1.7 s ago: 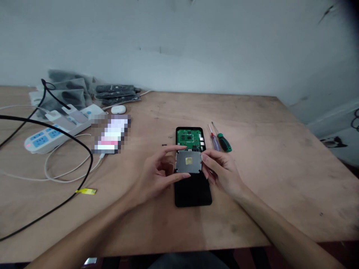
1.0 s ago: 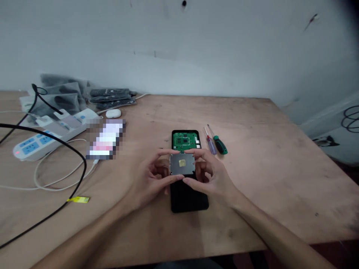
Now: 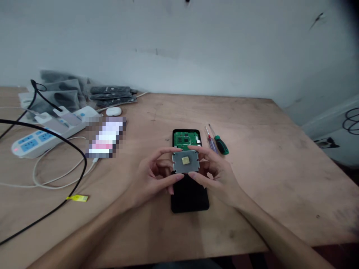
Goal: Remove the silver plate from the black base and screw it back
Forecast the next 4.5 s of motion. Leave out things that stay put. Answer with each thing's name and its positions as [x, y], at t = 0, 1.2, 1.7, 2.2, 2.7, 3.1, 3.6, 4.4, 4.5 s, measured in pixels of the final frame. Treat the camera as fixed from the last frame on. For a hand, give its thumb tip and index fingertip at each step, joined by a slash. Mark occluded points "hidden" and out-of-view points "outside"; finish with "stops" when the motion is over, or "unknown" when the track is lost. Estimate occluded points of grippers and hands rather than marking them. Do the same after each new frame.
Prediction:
silver metal plate with yellow pad: [186, 161] [189, 168] [194, 167] [192, 170] [193, 180] [193, 186] [194, 178] [202, 178] [198, 182]
left hand: [185, 177]/[181, 152] [186, 181]/[185, 154] [174, 163]/[182, 155] [176, 164]/[180, 159] [179, 168]/[179, 165] [181, 174]/[181, 171] [182, 174]/[182, 171] [181, 176]/[181, 174] [181, 177]/[182, 174]
right hand: [190, 175]/[189, 149] [188, 177]/[187, 157] [190, 175]/[193, 155] [187, 181]/[188, 158] [193, 191]/[188, 171] [193, 198]/[186, 180] [194, 190]/[192, 169] [201, 188]/[202, 168] [200, 192]/[196, 174]

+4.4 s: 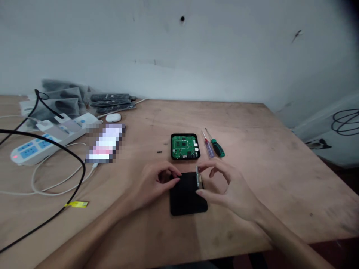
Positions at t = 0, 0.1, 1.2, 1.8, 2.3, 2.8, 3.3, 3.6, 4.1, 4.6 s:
silver metal plate with yellow pad: [199, 179] [195, 184] [187, 190] stops
left hand: [180, 179]/[179, 176] [179, 180]/[180, 177] [177, 179]/[174, 179] [162, 156]/[159, 156] [157, 154]/[155, 154] [161, 152]/[161, 148] [159, 151]/[163, 152] [159, 151]/[161, 154] [159, 152]/[157, 150] [162, 152]/[156, 153]
right hand: [199, 189]/[199, 170] [197, 194]/[193, 176] [187, 201]/[180, 185] [195, 162]/[190, 163] [195, 165]/[188, 166] [195, 166]/[189, 168] [196, 167]/[189, 169] [196, 167]/[189, 169] [197, 168]/[188, 163] [195, 169]/[187, 165]

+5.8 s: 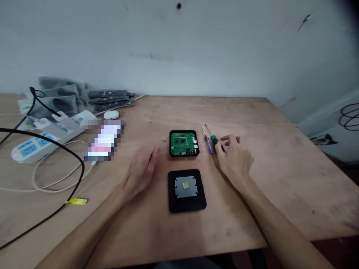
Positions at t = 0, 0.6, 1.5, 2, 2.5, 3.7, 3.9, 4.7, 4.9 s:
purple and red screwdriver: [208, 142] [207, 143] [205, 140] [194, 157] [193, 158] [188, 163] [187, 168] [196, 160] [203, 155]
small black stick-shaped piece: hidden [156, 154] [158, 157] [162, 162] [162, 162] [165, 161] [164, 160] [162, 158] [161, 157]
left hand: [157, 150]/[153, 161] [156, 147]/[152, 159] [163, 154]/[153, 167] [168, 155]/[157, 172] [169, 155]/[158, 171] [167, 154]/[161, 169] [167, 153]/[161, 168] [165, 152]/[161, 167] [164, 150]/[159, 165]
right hand: [219, 142]/[221, 141] [212, 142]/[218, 141] [213, 146]/[217, 147] [203, 160]/[209, 157] [203, 160]/[207, 157] [197, 172]/[190, 162] [195, 177]/[186, 165] [203, 169]/[197, 158] [211, 161]/[205, 153]

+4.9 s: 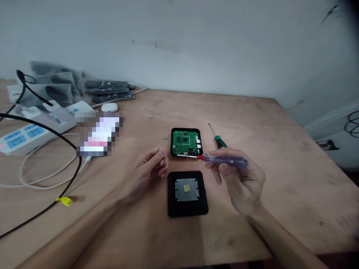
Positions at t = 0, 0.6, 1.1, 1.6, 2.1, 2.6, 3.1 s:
purple and red screwdriver: [214, 159] [222, 165] [222, 169] [219, 170] [215, 169] [212, 170] [213, 175]
left hand: [166, 150]/[160, 165] [163, 147]/[155, 164] [162, 152]/[152, 168] [165, 150]/[165, 165] [167, 153]/[170, 152] [170, 162]/[170, 154] [171, 158]/[174, 159]
right hand: [220, 166]/[213, 156] [225, 161]/[217, 163] [222, 164]/[215, 168] [214, 168]/[211, 173] [210, 168]/[209, 172] [209, 169]/[207, 174] [205, 173]/[204, 178]

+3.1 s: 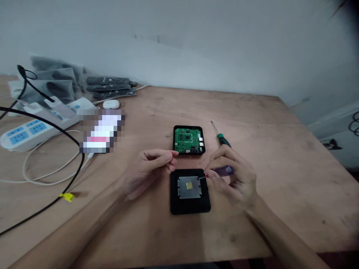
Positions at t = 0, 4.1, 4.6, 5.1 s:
purple and red screwdriver: [217, 173] [225, 168] stops
right hand: [209, 171]/[207, 175] [232, 157]/[222, 181] [231, 159]/[221, 182] [231, 160]/[221, 183]

